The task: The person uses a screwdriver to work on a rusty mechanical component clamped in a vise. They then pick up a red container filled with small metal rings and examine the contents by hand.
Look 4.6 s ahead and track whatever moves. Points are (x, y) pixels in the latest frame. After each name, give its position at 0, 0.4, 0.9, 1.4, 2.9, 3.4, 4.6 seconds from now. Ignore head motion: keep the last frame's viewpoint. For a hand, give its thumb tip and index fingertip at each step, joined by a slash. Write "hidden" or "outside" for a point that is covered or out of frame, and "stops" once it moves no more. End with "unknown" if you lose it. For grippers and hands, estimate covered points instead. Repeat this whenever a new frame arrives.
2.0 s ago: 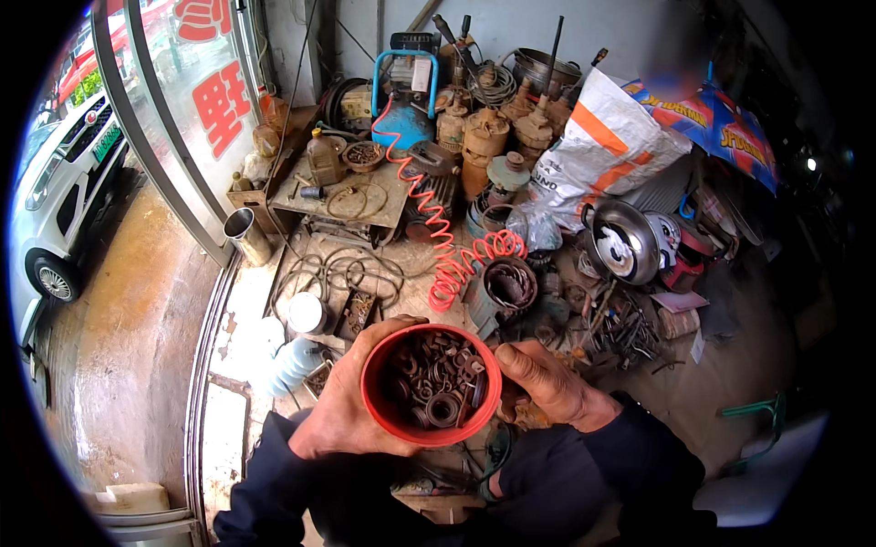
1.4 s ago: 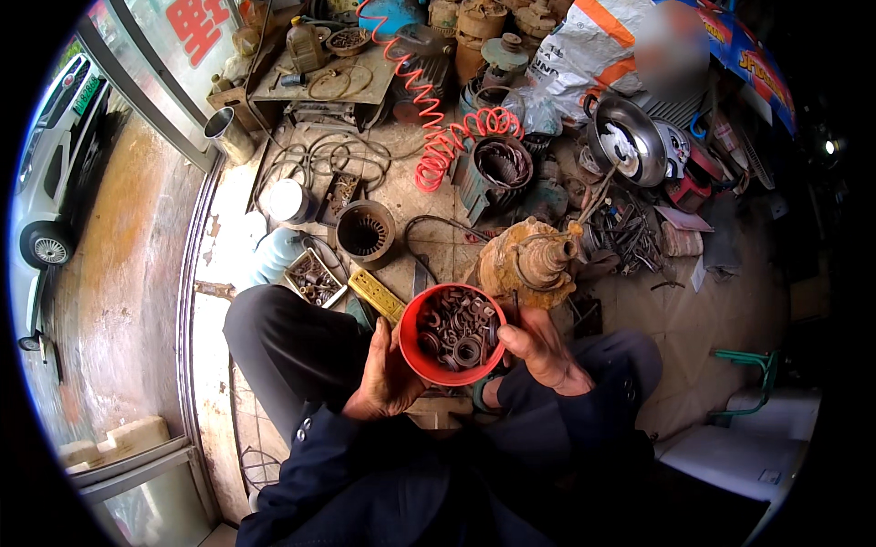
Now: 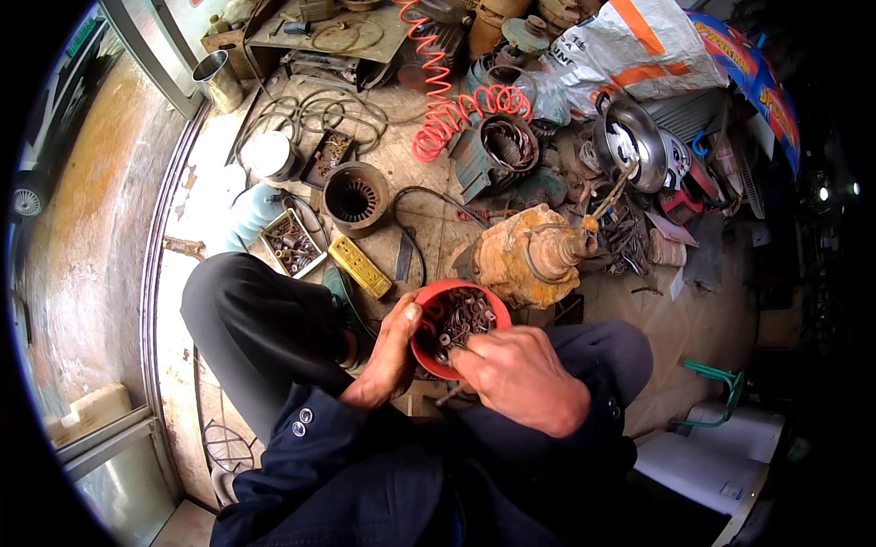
red container of metal rings: (458, 328) (443, 324) (437, 324) (436, 316) (422, 304) (422, 293) (426, 305)
long thin rusty bolt: hidden (524, 345) hidden hidden hidden hidden (421, 329)
left hand: (411, 300)/(442, 287) (382, 292)/(437, 281) (376, 303)/(427, 282) (376, 317)/(416, 268) (396, 289)/(396, 262) (356, 281)/(405, 265) (390, 289)/(410, 272)
right hand: (473, 371)/(471, 365) (492, 323)/(504, 297) (469, 312)/(476, 283) (479, 301)/(481, 271) (462, 304)/(465, 303) (461, 304)/(463, 298) (459, 312)/(455, 290)

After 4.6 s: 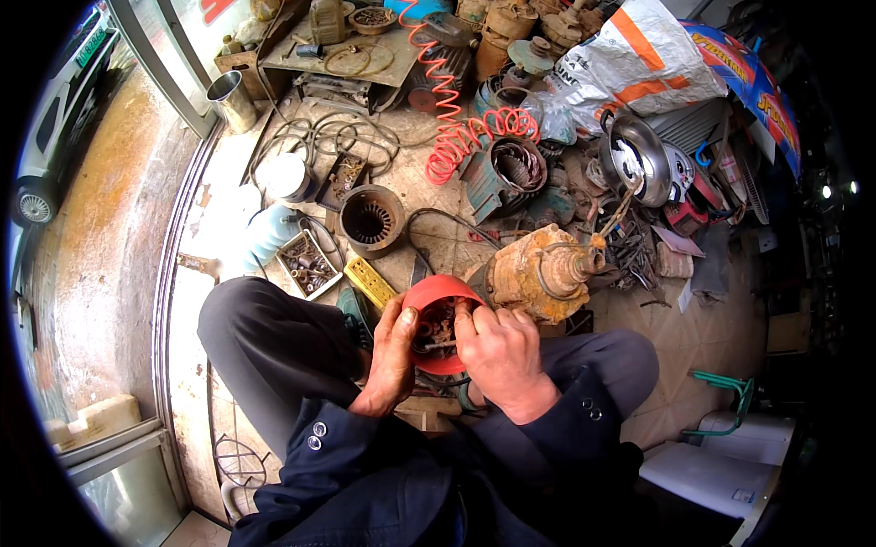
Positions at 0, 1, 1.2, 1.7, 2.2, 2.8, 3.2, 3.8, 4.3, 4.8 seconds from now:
red container of metal rings: (442, 323) (439, 319) (438, 320) (441, 323) (441, 322) (438, 301) (430, 302) (434, 306) (437, 322) (440, 323)
long thin rusty bolt: (438, 346) hidden hidden (467, 338) (531, 279) (432, 315) (433, 310) (434, 317) (473, 318) (562, 267)
left hand: (409, 308)/(426, 292) (420, 314)/(420, 294) (426, 318)/(419, 297) (390, 305)/(427, 292) (387, 303)/(429, 292) (405, 312)/(424, 294) (419, 314)/(419, 296) (415, 309)/(425, 297) (396, 305)/(425, 293) (368, 303)/(430, 290)
right hand: (473, 328)/(470, 308) (462, 328)/(458, 317) (460, 328)/(461, 323) (469, 318)/(475, 314) (512, 296)/(503, 304) (434, 315)/(430, 301) (428, 313)/(420, 309) (443, 323)/(439, 305) (449, 321)/(450, 313) (534, 270)/(521, 278)

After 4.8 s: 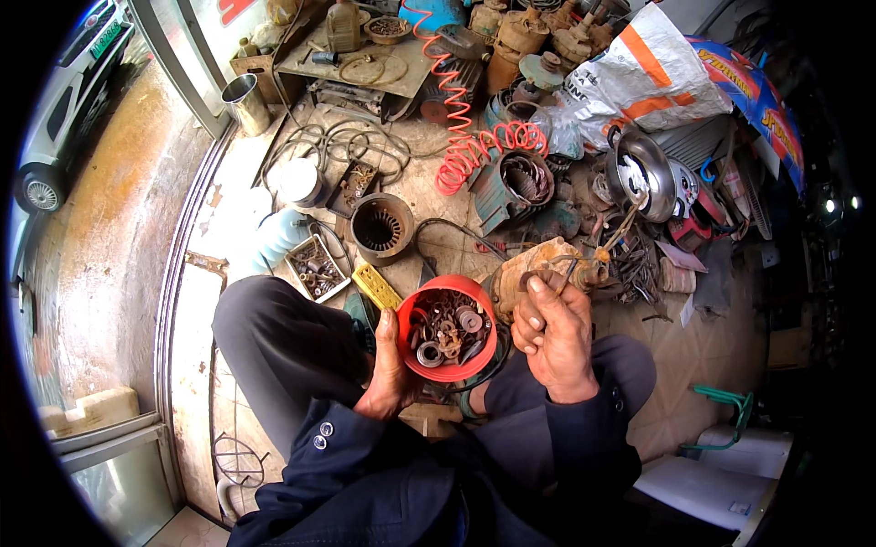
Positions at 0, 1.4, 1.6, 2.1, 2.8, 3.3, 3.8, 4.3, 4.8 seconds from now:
red container of metal rings: (448, 328) (162, 309) (226, 347) (276, 399) hidden hidden hidden hidden hidden
long thin rusty bolt: (567, 276) hidden hidden hidden (507, 285) (515, 313) (503, 318) (519, 313) (516, 316)
small metal washers: (528, 280) hidden hidden hidden (479, 297) (498, 300) (488, 304) (477, 310) (489, 320)
left hand: (379, 306)/(438, 296) (122, 336)/(145, 295) (203, 359)/(218, 343) (261, 393)/(267, 395) (476, 309)/(471, 296) (454, 286)/(457, 290) (477, 314)/(481, 293) (469, 302)/(471, 304) (486, 320)/(487, 315)
right hand: (540, 279)/(528, 286) (540, 288)/(538, 300) (534, 287)/(532, 301) (541, 268)/(539, 283) (488, 299)/(481, 312) (523, 286)/(492, 285) (513, 287)/(482, 278) (533, 277)/(494, 275) (536, 274)/(493, 275)

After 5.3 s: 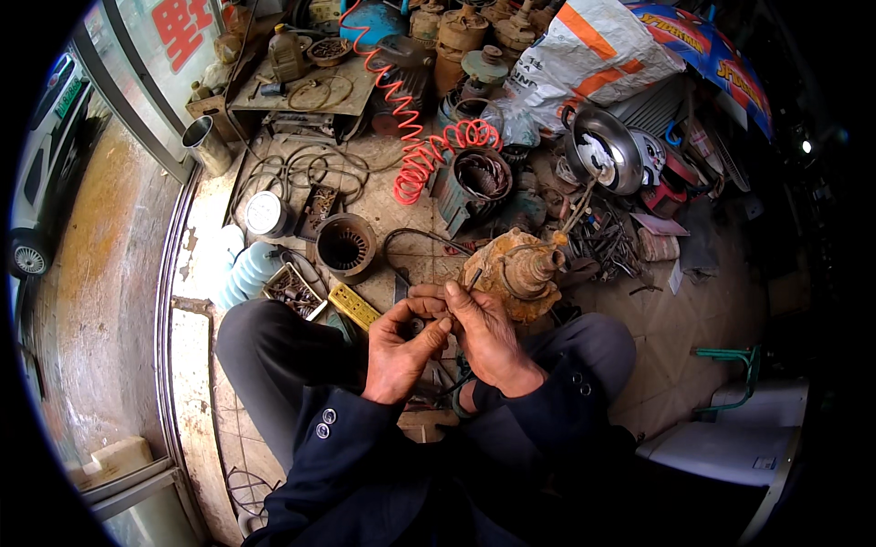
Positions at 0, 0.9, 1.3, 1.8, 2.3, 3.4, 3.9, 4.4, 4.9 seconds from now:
long thin rusty bolt: (472, 283) (438, 285) (400, 302) (433, 305) (438, 287) (476, 303) hidden hidden hidden
small metal washers: (442, 316) (433, 303) (416, 303) (396, 304) (398, 314) (383, 292) (421, 299) stops
left hand: (449, 324)/(444, 315) (425, 311)/(428, 298) (420, 309)/(421, 293) (378, 291)/(387, 280) (423, 315)/(419, 290) (366, 287)/(395, 277) (406, 300)/(429, 291) (393, 302)/(431, 292) (413, 306)/(429, 289)
right hand: (456, 285)/(424, 293) (440, 307)/(431, 290) (438, 312)/(436, 296) (439, 311)/(438, 304) (451, 304)/(444, 297) (480, 278)/(474, 290) (431, 308)/(428, 306) (438, 297)/(428, 308) (440, 300)/(435, 285)

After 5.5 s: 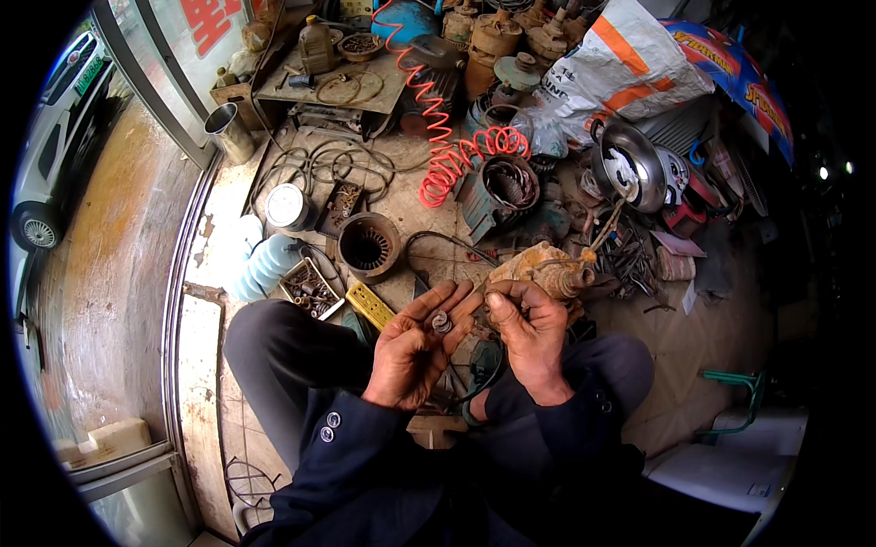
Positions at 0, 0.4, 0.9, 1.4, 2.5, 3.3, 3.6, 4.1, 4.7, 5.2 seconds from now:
long thin rusty bolt: (479, 306) (468, 306) hidden hidden (470, 298) (496, 314) (465, 318) (447, 305) (448, 289) (458, 285)
small metal washers: (441, 323) (444, 315) (449, 309) (445, 340) (457, 319) (470, 328) (452, 318) stops
left hand: (436, 340)/(454, 286) (444, 328)/(451, 291) (414, 306)/(457, 285) (422, 313)/(457, 290) (446, 316)/(454, 298) (461, 322)/(464, 331) (442, 312)/(449, 320) (441, 312)/(439, 310) (448, 319)/(451, 316) (450, 324)/(459, 313)
right hand: (493, 300)/(490, 292) (484, 308)/(485, 304) (446, 339)/(447, 328) (462, 320)/(467, 299) (487, 303)/(484, 305) (538, 274)/(509, 261) (479, 305)/(480, 286) (461, 322)/(470, 304) (462, 329)/(466, 303) (468, 327)/(474, 310)

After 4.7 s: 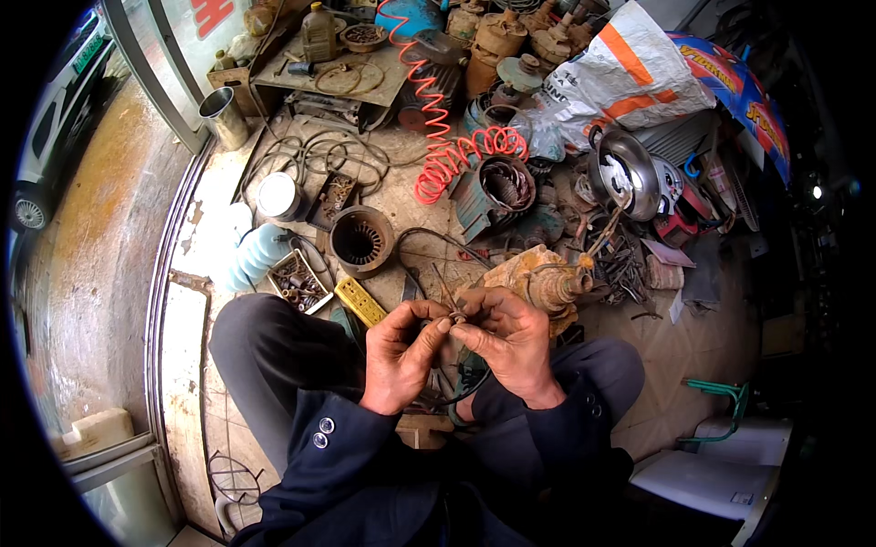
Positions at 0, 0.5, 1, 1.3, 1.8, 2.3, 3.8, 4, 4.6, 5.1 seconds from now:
long thin rusty bolt: (446, 290) (457, 286) (466, 303) (469, 287) (478, 308) (477, 307) (424, 311) (421, 309) (454, 296) (452, 305)
small metal washers: (456, 317) (449, 315) (442, 313) (438, 312) (437, 308) (432, 308) (456, 323) (453, 325) (443, 328) (418, 308)
left hand: (446, 321)/(448, 317) (448, 325)/(456, 315) (435, 318)/(449, 307) (426, 339)/(443, 286) (426, 340)/(438, 276) (432, 328)/(434, 277) (444, 323)/(450, 314) (438, 321)/(448, 314) (437, 328)/(456, 300) (417, 306)/(426, 283)
right hand: (460, 332)/(464, 305) (466, 329)/(472, 312) (475, 321)/(475, 307) (498, 313)/(497, 299) (523, 312)/(515, 304) (523, 310)/(514, 301) (464, 337)/(468, 322) (459, 342)/(464, 322) (484, 319)/(492, 298) (497, 324)/(498, 304)

